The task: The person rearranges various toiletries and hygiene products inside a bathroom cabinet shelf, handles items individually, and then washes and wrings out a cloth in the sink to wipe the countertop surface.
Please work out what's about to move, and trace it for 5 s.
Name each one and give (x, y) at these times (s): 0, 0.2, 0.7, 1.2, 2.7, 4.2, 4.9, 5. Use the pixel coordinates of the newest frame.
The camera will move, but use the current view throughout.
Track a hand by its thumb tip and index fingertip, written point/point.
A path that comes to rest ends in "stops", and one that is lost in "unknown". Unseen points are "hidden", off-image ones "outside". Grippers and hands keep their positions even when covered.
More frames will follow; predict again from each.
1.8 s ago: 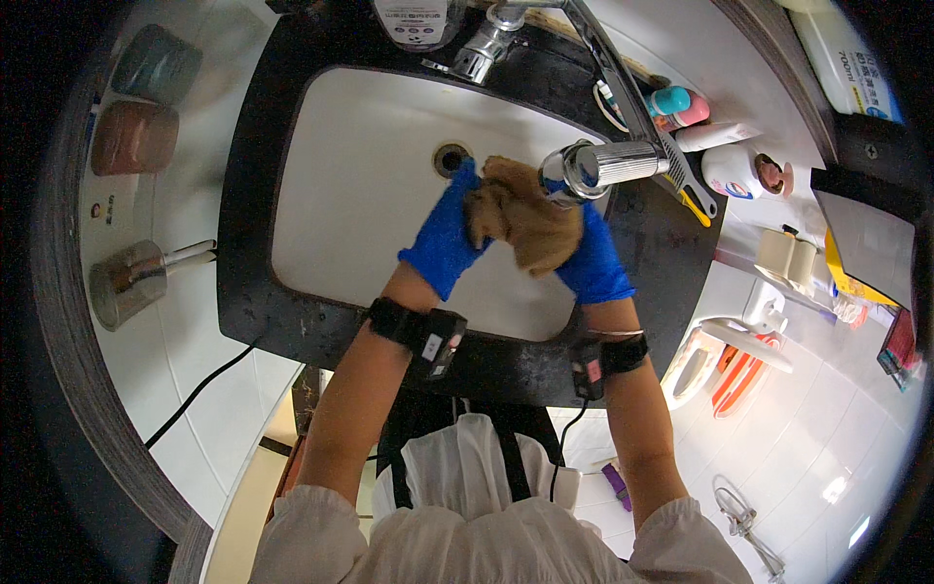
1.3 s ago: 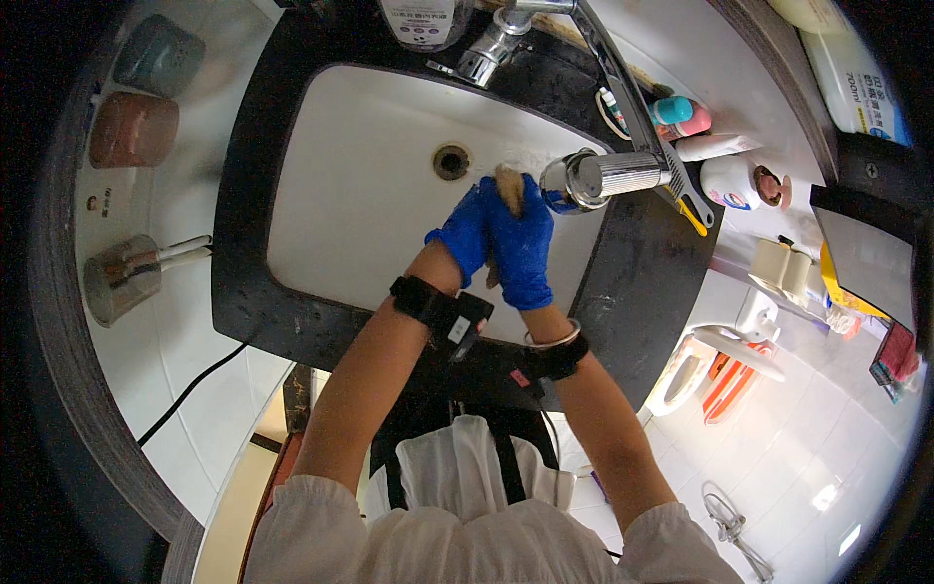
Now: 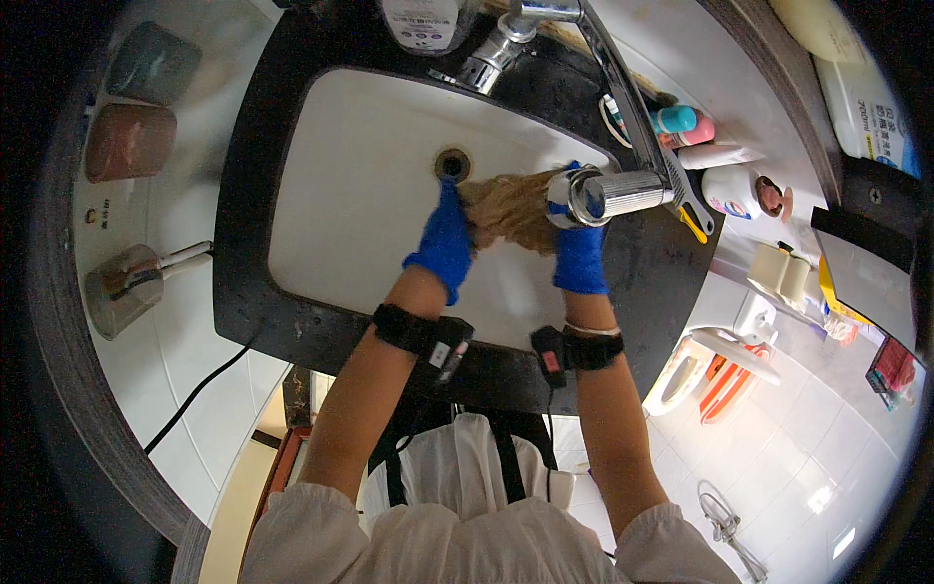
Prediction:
tan cleaning cloth: (511, 212) (519, 222) (492, 222) (493, 237) (514, 230) (501, 192) (478, 148) (470, 147)
chrome faucet lever handle: (464, 77) (464, 77) (464, 77) (464, 77) (464, 77) (464, 77) (497, 57) (501, 55)
left hand: (471, 186)/(502, 196) (448, 195)/(469, 183) (485, 222)/(495, 185) (443, 198)/(481, 202) (496, 206)/(516, 201) (513, 175)/(531, 185) (451, 73)/(452, 71) (455, 58)/(459, 58)
right hand: (547, 187)/(556, 162) (582, 201)/(590, 172) (500, 279)/(501, 234) (557, 188)/(530, 179) (562, 202)/(559, 186) (523, 185)/(536, 156) (502, 216)/(495, 188) (496, 210)/(488, 181)

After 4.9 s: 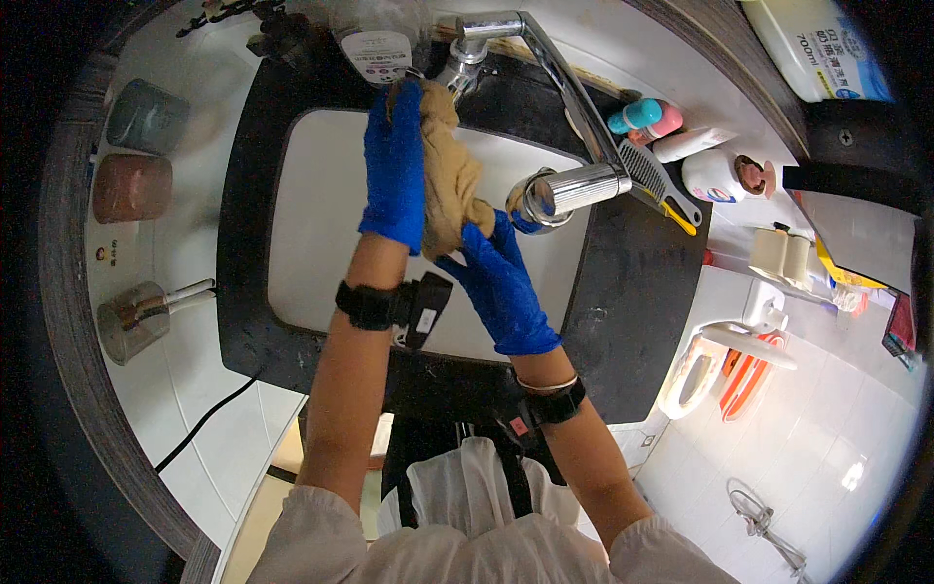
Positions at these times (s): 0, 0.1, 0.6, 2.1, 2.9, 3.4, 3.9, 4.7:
tan cleaning cloth: (448, 172) (439, 172) (437, 270) (443, 293) (456, 238) (458, 246) (456, 267) (457, 283)
chrome faucet lever handle: (450, 83) (451, 81) (435, 96) stops
left hand: (412, 104)/(417, 102) (412, 90)/(420, 88) (400, 278)/(366, 213) (485, 323)/(450, 244) (448, 254)/(428, 239) (475, 239)/(455, 235) (452, 262)/(439, 241) (415, 259)/(403, 250)
right hand: (478, 235)/(472, 209) (470, 230)/(462, 203) (460, 310)/(470, 265) (462, 326)/(458, 276) (438, 273)/(443, 242) (430, 271)/(436, 259) (441, 296)/(447, 285) (419, 270)/(429, 259)

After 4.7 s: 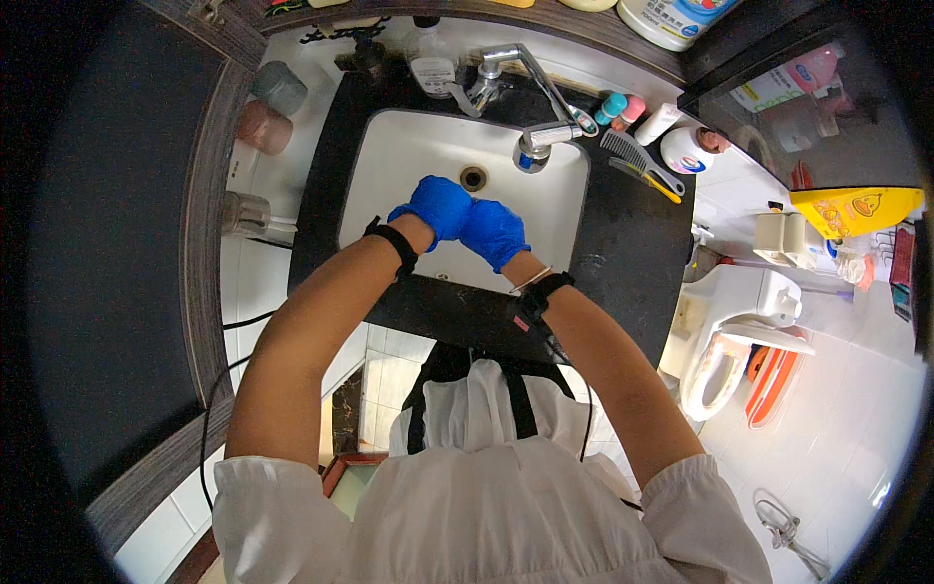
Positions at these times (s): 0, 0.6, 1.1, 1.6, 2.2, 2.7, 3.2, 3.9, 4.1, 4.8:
tan cleaning cloth: (490, 232) (491, 242) (549, 225) (645, 322) (625, 402) (473, 526) (505, 545) (600, 439) (566, 431) (487, 430)
left hand: (460, 218)/(452, 212) (491, 236)/(483, 230) (511, 237)/(516, 211) (585, 358)/(584, 328) (532, 455)/(536, 409) (437, 565)/(450, 511) (397, 544)/(470, 513) (554, 441)/(550, 417) (528, 427)/(522, 409) (423, 413)/(415, 394)
right hand: (463, 226)/(471, 220) (468, 256)/(471, 257) (539, 250)/(542, 233) (693, 313)/(683, 285) (719, 351)/(713, 311) (515, 514)/(502, 489) (558, 561)/(553, 549) (626, 440)/(639, 419) (607, 428)/(613, 408) (522, 394)/(486, 383)

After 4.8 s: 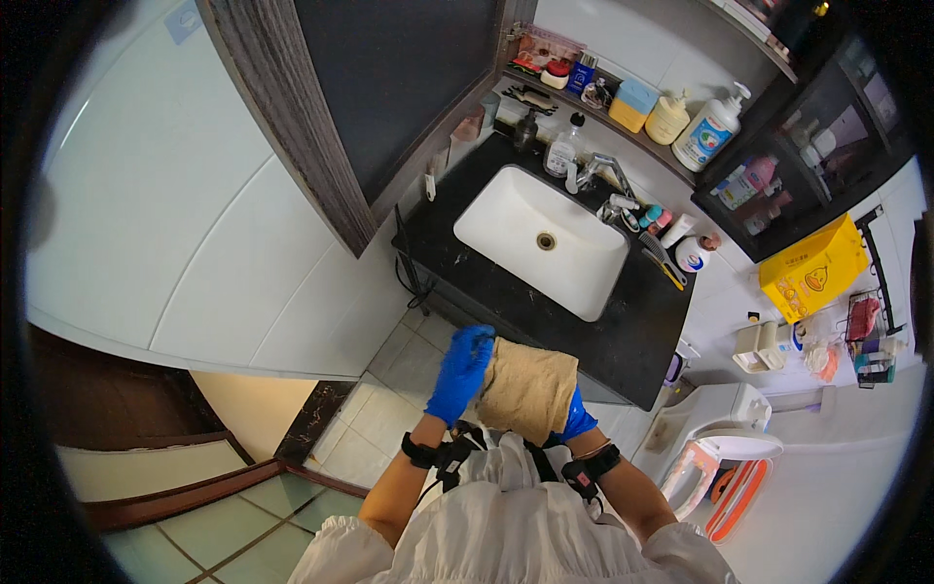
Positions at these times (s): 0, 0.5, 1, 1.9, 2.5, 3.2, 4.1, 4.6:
tan cleaning cloth: (525, 388) (543, 205) (488, 172) (445, 248) (542, 315) (645, 353) (655, 317) (649, 381)
left hand: (486, 348)/(483, 333) (369, 411)/(375, 410) (399, 431)/(401, 431) (392, 387)/(400, 385) (431, 332)/(438, 329) (439, 327)/(444, 327) (477, 306)/(481, 310) (472, 297)/(477, 302)
right hand: (561, 363)/(531, 355) (558, 188)/(537, 179) (464, 181)/(469, 161) (424, 274)/(418, 245) (514, 333)/(518, 300) (617, 360)/(628, 335) (633, 324)/(646, 302) (638, 377)/(660, 372)

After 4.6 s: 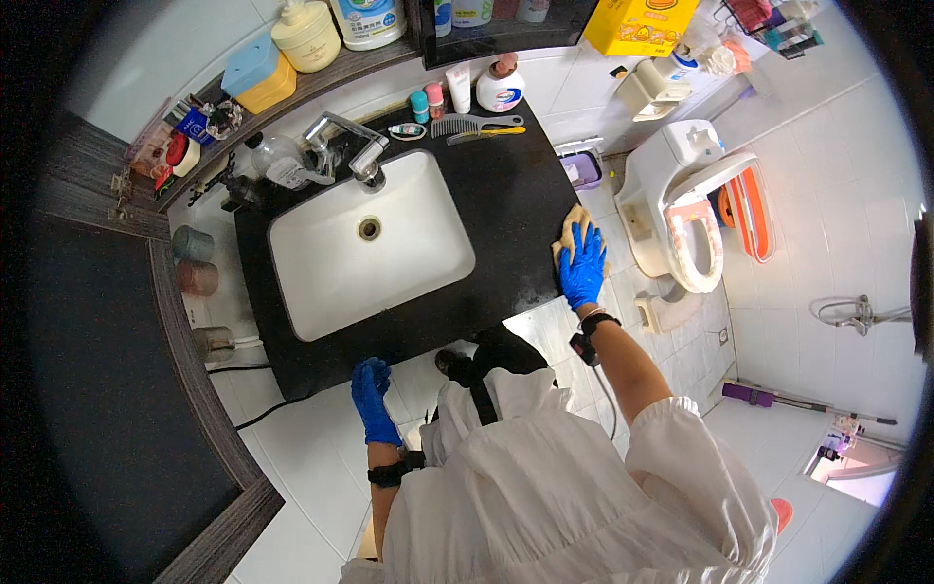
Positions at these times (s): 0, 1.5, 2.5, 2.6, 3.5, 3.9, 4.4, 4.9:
tan cleaning cloth: (575, 242) (443, 247) (387, 215) (384, 214) (400, 206) (417, 211) (414, 233) (414, 235)
left hand: (367, 366)/(376, 360) (323, 205)/(307, 178) (360, 248)/(353, 240) (360, 251)/(353, 244) (373, 225)/(377, 217) (405, 213)/(402, 206) (395, 214)/(398, 205) (386, 210)/(400, 201)
right hand: (562, 250)/(577, 224) (478, 219)/(444, 219) (409, 195)/(388, 203) (408, 194)/(386, 202) (409, 208)/(407, 197) (431, 193)/(421, 196) (430, 235)/(422, 214) (405, 224)/(398, 213)

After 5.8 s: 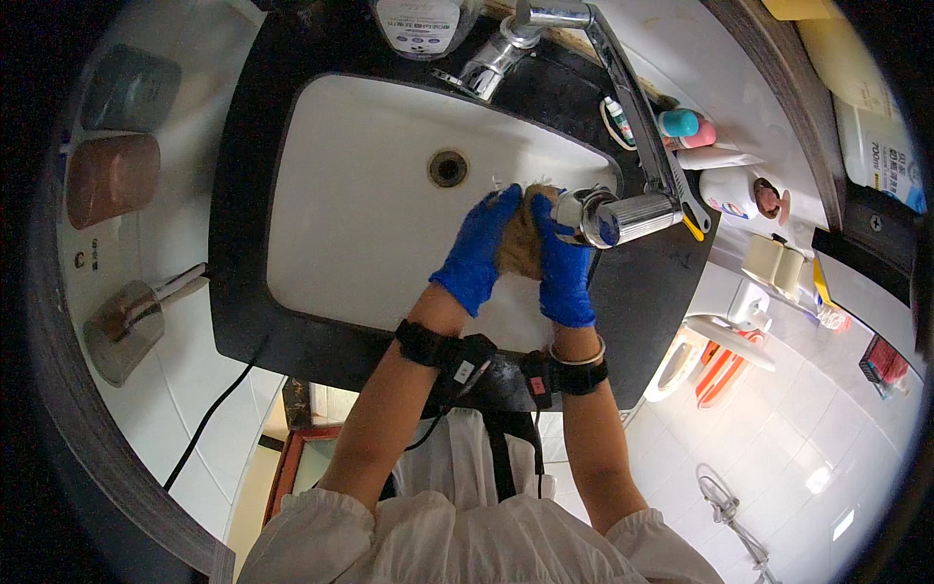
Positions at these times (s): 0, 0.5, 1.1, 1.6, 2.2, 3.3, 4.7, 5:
tan cleaning cloth: (524, 237) (521, 237) (567, 237) (516, 225) (512, 198) (540, 216) (527, 196) (542, 210)
left hand: (509, 198)/(525, 198) (514, 185)/(518, 202) (523, 230)/(525, 219) (502, 193)/(512, 175) (540, 218)/(544, 188) (517, 216)/(509, 208) (516, 172)/(540, 165) (533, 180)/(566, 178)
right hand: (551, 215)/(550, 200) (517, 240)/(517, 211) (587, 223)/(581, 200) (562, 230)/(559, 208) (523, 199)/(544, 173) (558, 218)/(553, 200) (549, 184)/(546, 159) (593, 189)/(577, 170)

